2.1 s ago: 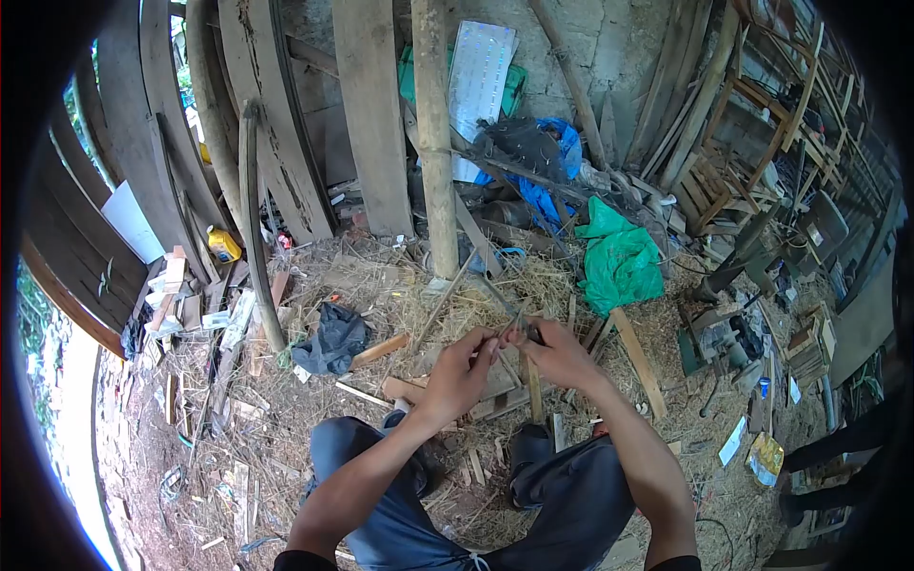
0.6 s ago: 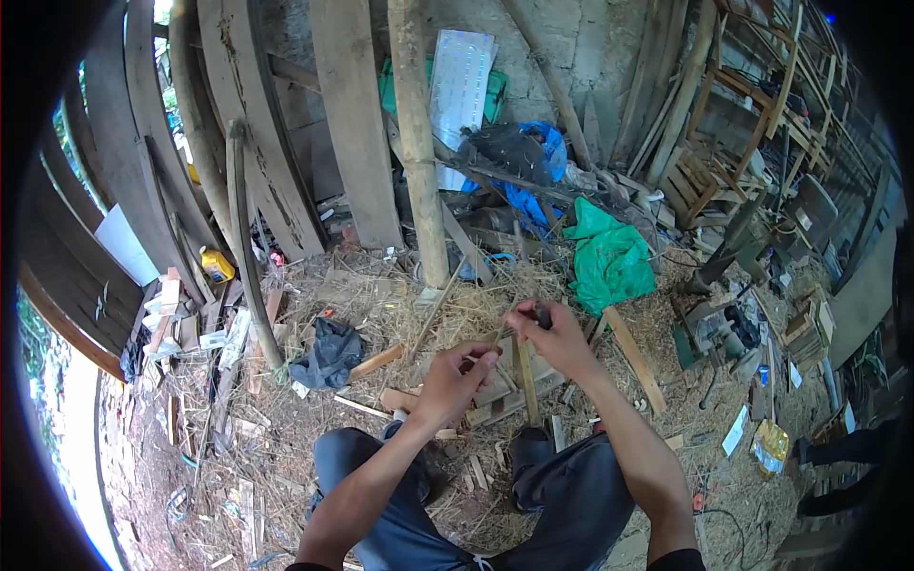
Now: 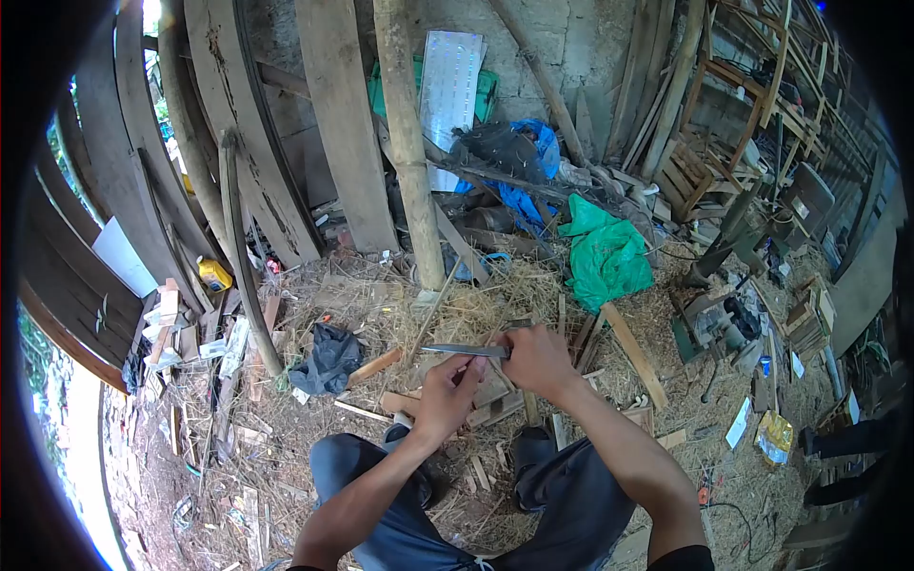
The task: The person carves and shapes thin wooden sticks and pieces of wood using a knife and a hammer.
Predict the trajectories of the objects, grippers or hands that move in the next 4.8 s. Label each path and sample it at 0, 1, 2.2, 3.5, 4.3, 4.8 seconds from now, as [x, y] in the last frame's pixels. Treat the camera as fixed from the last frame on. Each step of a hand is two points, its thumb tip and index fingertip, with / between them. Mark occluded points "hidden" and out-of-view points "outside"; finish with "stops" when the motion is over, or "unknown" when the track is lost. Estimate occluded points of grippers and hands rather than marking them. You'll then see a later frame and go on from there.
knife with dark handle: [486, 351] [503, 323] [501, 331] [489, 346] [522, 311] [491, 335]
thin wooden stick: [488, 344] [490, 337] [500, 334] [494, 339] [480, 326] [494, 346]
right hand: [505, 351]/[505, 345] [525, 307]/[533, 325] [524, 300]/[537, 319] [510, 313]/[523, 320] [523, 322]/[535, 323] [518, 316]/[524, 330]

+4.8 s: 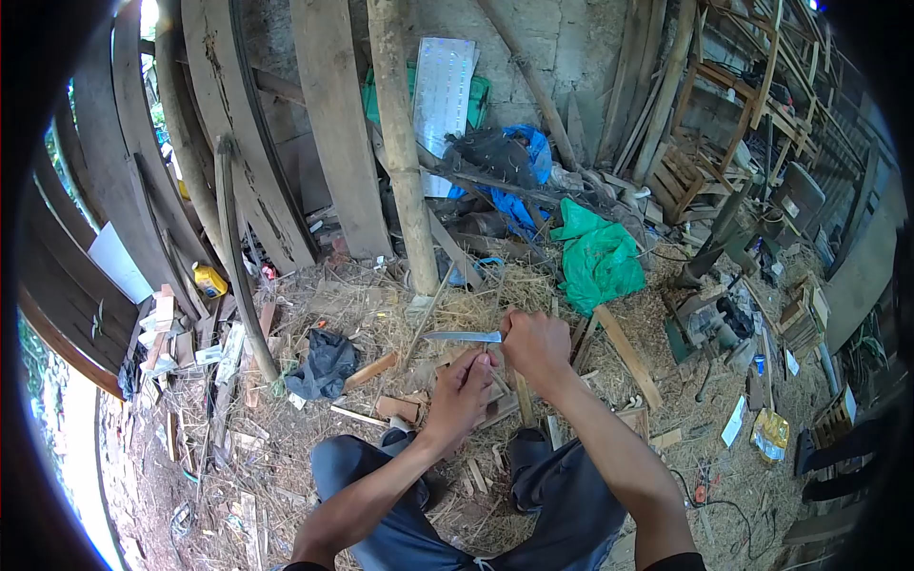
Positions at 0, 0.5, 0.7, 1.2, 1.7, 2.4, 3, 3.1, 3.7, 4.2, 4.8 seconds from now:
knife with dark handle: [486, 337] [565, 288] [516, 317] [583, 282] [495, 333] [489, 332] [561, 295] [513, 323] [573, 283] [512, 321] [564, 269]
left hand: [487, 359]/[496, 367] [474, 363]/[483, 366] [486, 362]/[495, 367] [493, 380]/[499, 384] [484, 363]/[490, 367] [482, 365]/[488, 368] [484, 379]/[486, 375] [483, 371]/[485, 365] [479, 373]/[487, 372] [491, 376]/[497, 387] [486, 370]/[501, 384]
right hand: [511, 317]/[517, 331] [589, 310]/[595, 315] [526, 315]/[534, 321] [588, 299]/[594, 306] [518, 312]/[523, 321] [511, 316]/[519, 332] [555, 306]/[560, 306] [526, 323]/[529, 320] [584, 300]/[588, 307] [536, 305]/[542, 315] [535, 290]/[523, 301]

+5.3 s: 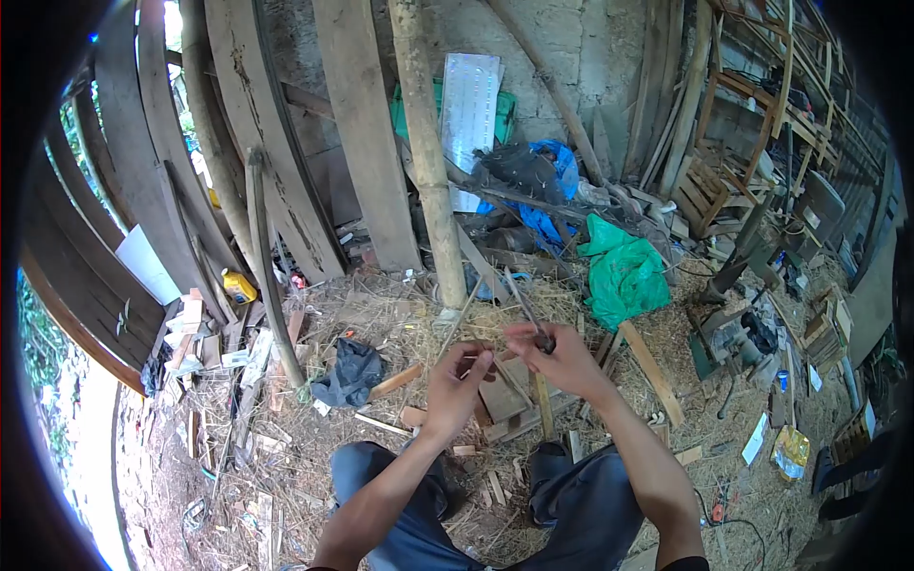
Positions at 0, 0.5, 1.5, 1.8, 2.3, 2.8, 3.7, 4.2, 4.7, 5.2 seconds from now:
knife with dark handle: [530, 314] [526, 331] [515, 364] [562, 328] [507, 371] [535, 351] [506, 370] [521, 353] [545, 329] [553, 310]
thin wooden stick: [498, 350] [480, 343] [525, 330] [536, 362] [516, 340] [531, 349] [522, 351] [525, 364] stops
left hand: [488, 355]/[490, 349] [449, 352]/[455, 344] [516, 399]/[519, 388] [518, 409]/[521, 400] [512, 391]/[515, 384] [529, 407]/[529, 399] [514, 387]/[516, 380] [527, 403]/[532, 397] [520, 407]/[523, 400] [509, 404]/[511, 394]
right hand: [515, 345]/[511, 339] [535, 339]/[532, 327] [540, 344]/[544, 350] [578, 322]/[580, 328] [528, 371]/[527, 364] [552, 335]/[556, 341] [528, 358]/[529, 364] [538, 356]/[545, 355] [548, 334]/[562, 337] [541, 319]/[544, 324]

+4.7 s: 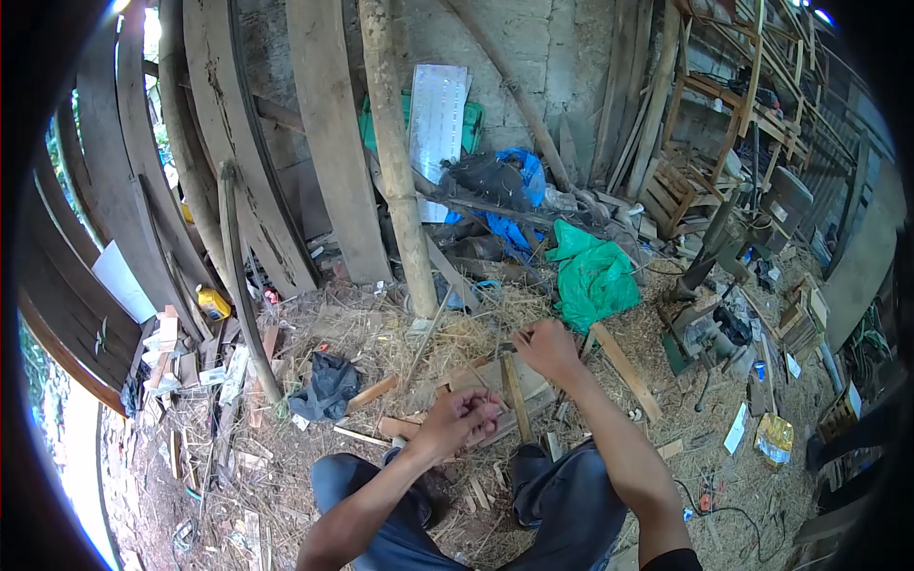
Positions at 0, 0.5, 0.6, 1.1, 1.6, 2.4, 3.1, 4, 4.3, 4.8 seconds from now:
knife with dark handle: [514, 333] [521, 314] [521, 313] [509, 317] [508, 328] [473, 367] [520, 330] [508, 312] [474, 350] [492, 329]
thin wooden stick: [497, 363] [497, 369] [500, 368] [489, 358] [483, 353] [482, 354] [478, 348] [477, 354] stops
left hand: [494, 408]/[496, 402] [483, 407]/[484, 397] [484, 408]/[485, 397] [480, 373]/[481, 371] [459, 367]/[472, 369] [473, 376]/[478, 382] [463, 373]/[472, 360] [452, 368]/[463, 366] [458, 371]/[471, 371] [467, 381]/[475, 383]
right hand: [518, 338]/[531, 340] [509, 323]/[513, 328] [511, 328]/[516, 338] [499, 339]/[507, 355] [508, 337]/[512, 328] [496, 350]/[502, 355] [525, 345]/[535, 341] [514, 319]/[520, 322] [486, 352]/[491, 345] [496, 338]/[506, 339]

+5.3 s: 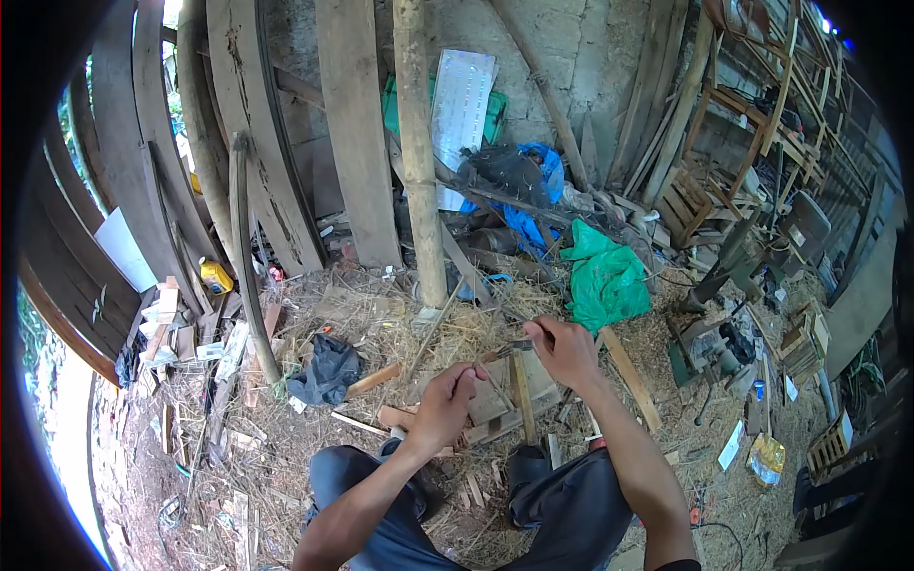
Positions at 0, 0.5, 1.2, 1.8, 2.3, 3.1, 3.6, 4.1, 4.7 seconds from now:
knife with dark handle: [526, 323] [474, 371] [493, 356] [507, 332] [533, 337] [514, 334] [503, 343] [500, 347] [496, 351]
thin wooden stick: [491, 354] [485, 379] [486, 372] [488, 362] [492, 360] stops
left hand: [472, 373]/[482, 378] [473, 378]/[481, 392] [479, 374]/[488, 388] [467, 372]/[467, 385] [481, 375]/[489, 385] [490, 373]/[497, 385] [484, 372]/[492, 384] [492, 381]/[499, 395] [486, 371]/[492, 381]
right hand: [533, 329]/[542, 334] [495, 373]/[500, 363] [510, 360]/[515, 351] [516, 336]/[538, 332] [536, 324]/[549, 322] [541, 327]/[544, 324] [525, 347]/[521, 341] [548, 322]/[552, 324] [516, 350]/[516, 342]

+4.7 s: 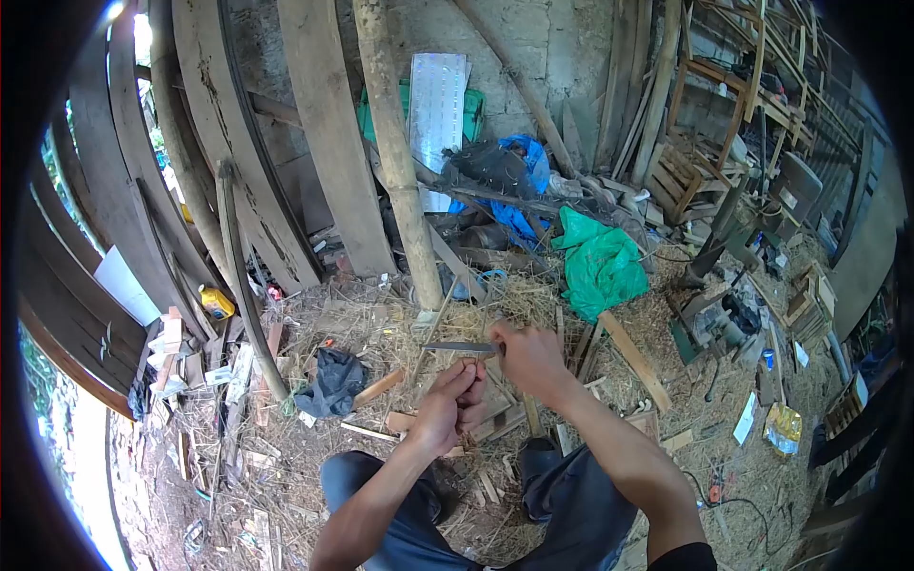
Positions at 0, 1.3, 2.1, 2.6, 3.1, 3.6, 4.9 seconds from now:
knife with dark handle: [483, 347] [476, 356] [565, 309] [472, 357] [495, 341] [521, 309] [469, 350]
thin wooden stick: [483, 355] [472, 363] [474, 364] [474, 364] [466, 344] [486, 347] [479, 356]
left hand: [471, 368]/[477, 377] [461, 363]/[472, 374] [453, 373]/[466, 383] [460, 363]/[464, 359] [462, 344]/[465, 346] [473, 351]/[474, 349] [475, 366]/[481, 367]
right hand: [503, 344]/[502, 336] [502, 351]/[502, 345] [579, 325]/[583, 327] [492, 354]/[495, 349] [523, 347]/[526, 344] [537, 314]/[539, 311] [493, 346]/[493, 339]

